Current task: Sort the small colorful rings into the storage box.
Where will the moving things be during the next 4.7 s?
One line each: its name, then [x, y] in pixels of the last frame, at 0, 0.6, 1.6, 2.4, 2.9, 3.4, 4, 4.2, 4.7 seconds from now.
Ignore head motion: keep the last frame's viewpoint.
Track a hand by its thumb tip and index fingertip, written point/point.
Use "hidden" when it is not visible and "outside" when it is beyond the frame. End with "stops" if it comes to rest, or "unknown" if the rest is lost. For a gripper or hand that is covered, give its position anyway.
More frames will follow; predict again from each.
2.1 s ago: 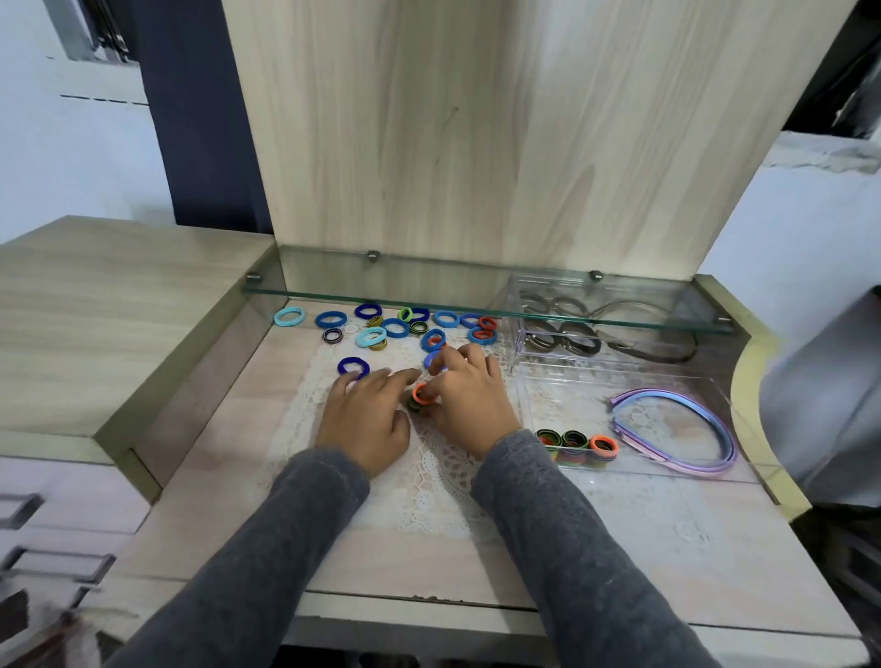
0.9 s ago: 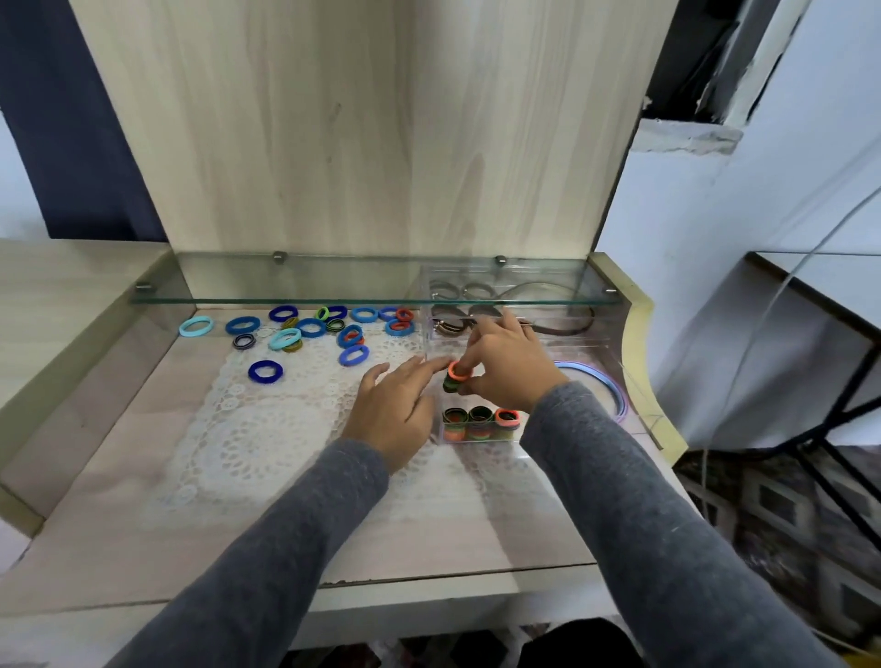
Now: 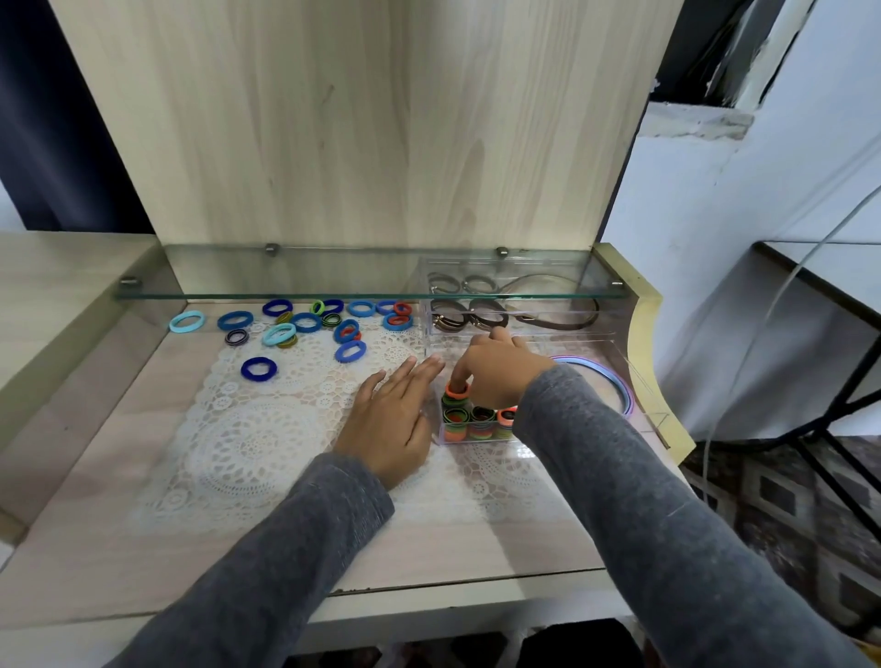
left hand: [421, 409]/[441, 354] [422, 411]/[439, 392] [423, 421]/[453, 386] [420, 424]/[456, 399] [414, 413]/[438, 381] [358, 399]/[367, 355] [313, 384]/[279, 351] [302, 372]/[264, 342] [294, 352]/[286, 323]
right hand: [466, 380]/[448, 376] [454, 383]/[464, 400] [477, 375]/[468, 382] [490, 377]/[457, 386] [469, 383]/[455, 383] [458, 363]/[455, 352] [363, 382]/[374, 350] [372, 372]/[382, 331] [389, 341]/[400, 310]

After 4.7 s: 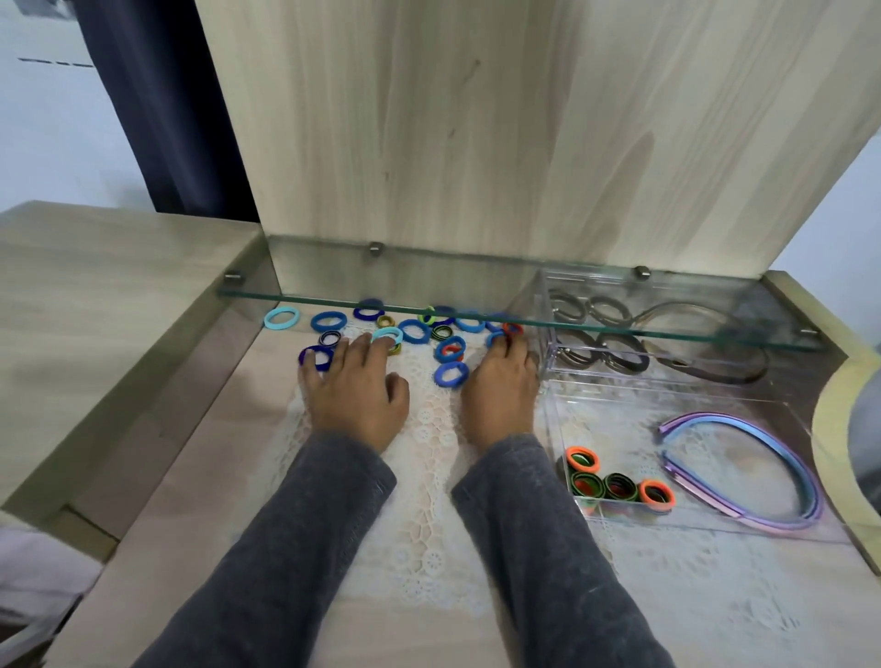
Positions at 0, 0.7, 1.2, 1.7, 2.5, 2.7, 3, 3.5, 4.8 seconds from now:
small olive ring: [394, 348] [393, 365] [392, 376] [393, 389] stops
small dark purple ring: [330, 339] [330, 339] [330, 339] [330, 339] [332, 339] [332, 344] [335, 354] [376, 362] [394, 389]
small red ring: hidden hidden hidden [477, 359] [472, 359] [473, 367] [466, 360] [454, 349] [398, 379]
turquoise ring: [387, 336] [389, 348] [405, 359] stops
sky blue ring: [496, 340] [474, 355] [473, 358] hidden hidden hidden hidden hidden [480, 361]
left hand: [390, 368]/[383, 333] [392, 372]/[375, 368] [397, 382]/[390, 378] [400, 395]/[392, 395] [318, 363]/[319, 334] [325, 357]/[322, 339] [333, 367]/[329, 359] [369, 372]/[369, 365] [344, 380]/[367, 364]
right hand: [494, 366]/[508, 330] [480, 368]/[490, 345] [482, 367]/[487, 345] [479, 368]/[487, 346] [472, 368]/[477, 352] [472, 368]/[475, 354] [479, 359]/[475, 351] [472, 358]/[465, 349] [406, 389]/[404, 376]

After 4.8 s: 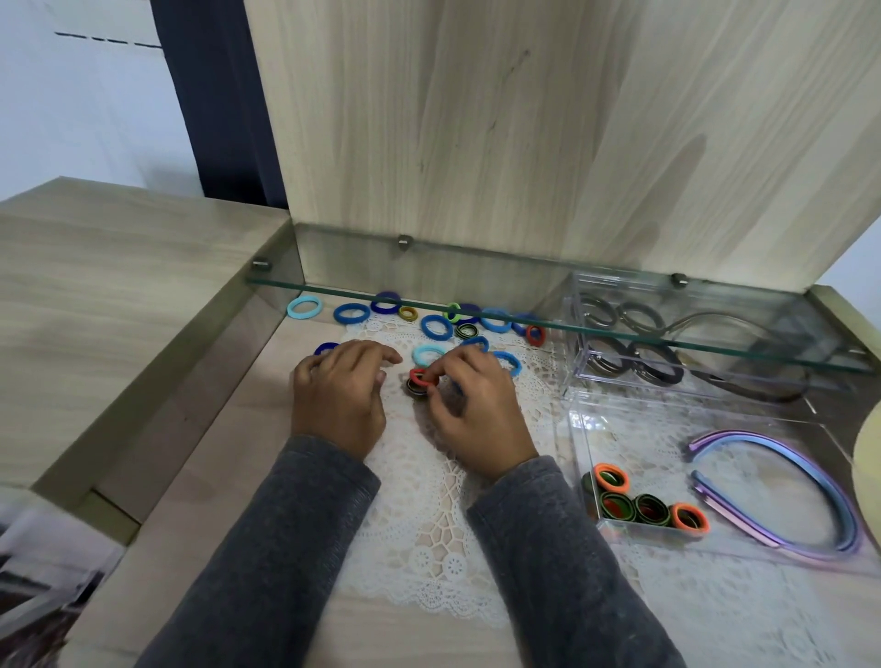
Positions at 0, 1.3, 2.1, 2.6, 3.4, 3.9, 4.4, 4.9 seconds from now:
small olive ring: [407, 314] [401, 317] [408, 361] [423, 375] hidden hidden hidden hidden
olive-topped stack of small rings: hidden hidden hidden hidden [422, 383] [418, 384] [417, 383] [444, 412]
left hand: [366, 375]/[391, 360] [394, 322]/[389, 306] [408, 358]/[406, 360] [426, 378]/[417, 372] [398, 365]/[399, 354] [384, 374]/[376, 339] [387, 373]/[389, 338] [385, 381]/[397, 343]
right hand: [430, 387]/[428, 374] [467, 357]/[493, 324] [472, 359]/[489, 337] [473, 360]/[489, 346] [477, 367]/[469, 353] [440, 390]/[426, 380] [429, 406]/[423, 383] [430, 409]/[440, 401]

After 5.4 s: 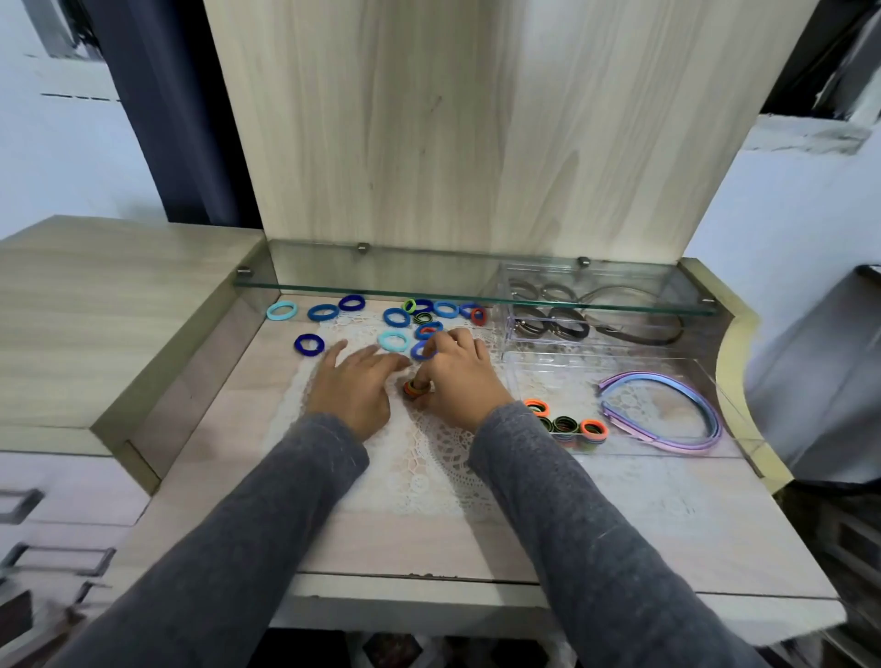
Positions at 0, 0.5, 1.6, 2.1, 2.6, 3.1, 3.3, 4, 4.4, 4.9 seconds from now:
olive-topped stack of small rings: [414, 390] [417, 388] [568, 398] [561, 399] [562, 410] stops
left hand: [376, 384]/[407, 356] [371, 400]/[414, 362] [550, 389]/[573, 373] [576, 443]/[558, 356] [579, 451]/[561, 367] [566, 450]/[564, 405] [566, 448]/[564, 407] [540, 409]/[536, 408] [539, 409]/[537, 407] [542, 402]/[539, 394]
right hand: [408, 387]/[411, 378] [410, 384]/[413, 370] [558, 398]/[554, 393] [569, 399]/[548, 386] [574, 403]/[542, 398] [575, 402]/[551, 403] [593, 391]/[553, 399] [602, 402]/[560, 403] [594, 401]/[555, 405] [605, 398]/[583, 413]

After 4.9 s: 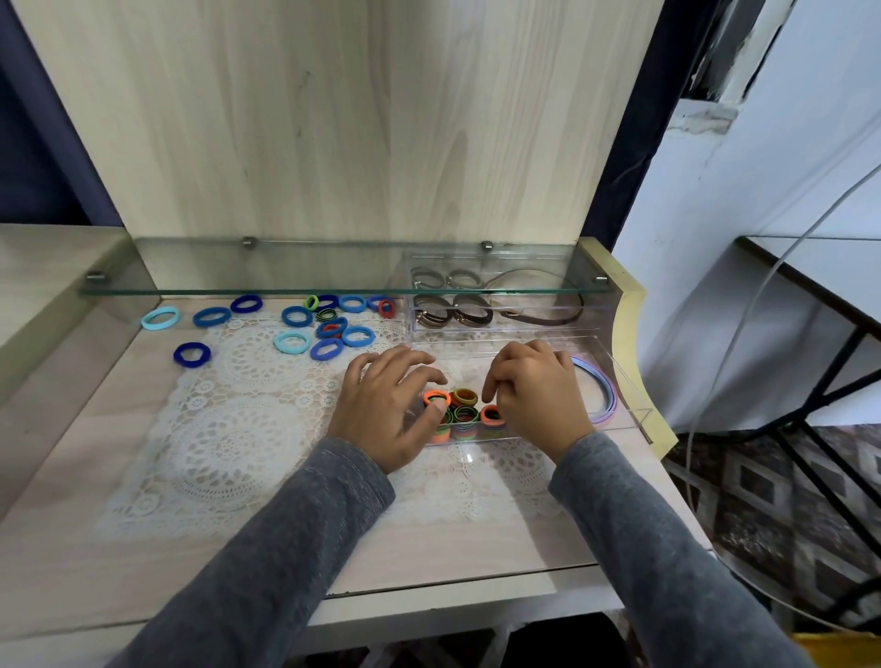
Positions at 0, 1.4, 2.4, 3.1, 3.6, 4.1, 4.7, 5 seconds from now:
turquoise ring: [290, 343] [290, 343] [290, 343] [290, 343] [290, 343] [290, 343] [266, 347] [253, 348]
blue ring: [330, 328] [330, 328] [330, 328] [330, 328] [330, 328] [330, 328] [331, 325] [311, 324]
left hand: [439, 394]/[441, 385] [427, 382]/[433, 388] [449, 420]/[459, 407] [433, 395]/[443, 384] [366, 378]/[366, 347] [301, 381]/[284, 338] [314, 347]/[325, 312] [293, 343]/[299, 314]
right hand: [506, 383]/[486, 400] [482, 387]/[460, 380] [463, 386]/[450, 385] [458, 386]/[448, 382] [426, 365]/[416, 354] [339, 395]/[354, 361] [348, 353]/[363, 323] [360, 335]/[375, 309]

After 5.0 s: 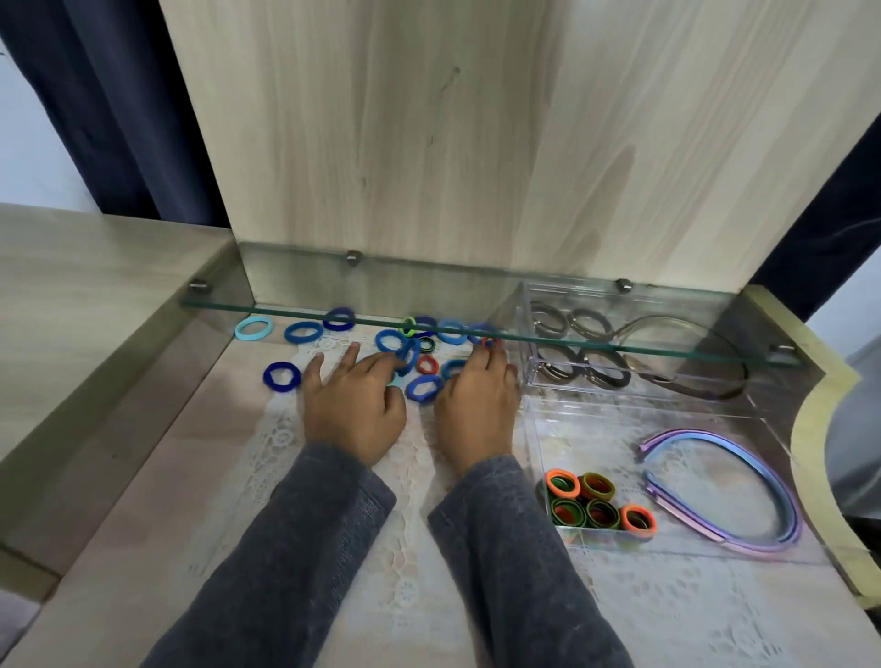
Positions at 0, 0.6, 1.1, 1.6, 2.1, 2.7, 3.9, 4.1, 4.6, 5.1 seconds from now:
small red ring: [427, 365] [427, 365] [408, 366] [377, 395] [369, 423] stops
small red ring: [490, 344] [480, 354] [473, 361] [456, 350] [374, 403] [366, 418] [374, 416] stops
small lime green ring: [410, 325] [410, 325] [410, 325] [410, 325] [410, 325] [410, 325] [413, 331] [413, 337] [378, 334] [361, 372]
small dark green ring: [424, 344] [424, 344] [424, 344] [424, 344] [424, 344] [424, 344] [424, 344] [420, 352] [419, 348] [414, 384]
turquoise ring: [344, 378] [319, 376] [330, 374] [341, 372] [341, 372] [341, 372] [341, 372] [341, 372] [341, 372] hidden
blue ring: [407, 355] [340, 338] stops
left hand: [388, 378]/[396, 344] [400, 367]/[412, 345] [397, 365]/[401, 360] [365, 407]/[364, 398] [342, 420]/[347, 414] [324, 419]/[314, 383] [395, 323]/[410, 328] [393, 324]/[407, 332] [361, 336]/[364, 334] [350, 383]/[353, 378]
right hand: [462, 377]/[479, 347] [461, 374]/[472, 350] [478, 387]/[478, 360] [461, 368]/[459, 349] [386, 416]/[379, 407] [378, 424]/[372, 416] [419, 359]/[425, 357] [423, 359]/[424, 355] [432, 364]/[430, 353] [423, 400]/[424, 391]

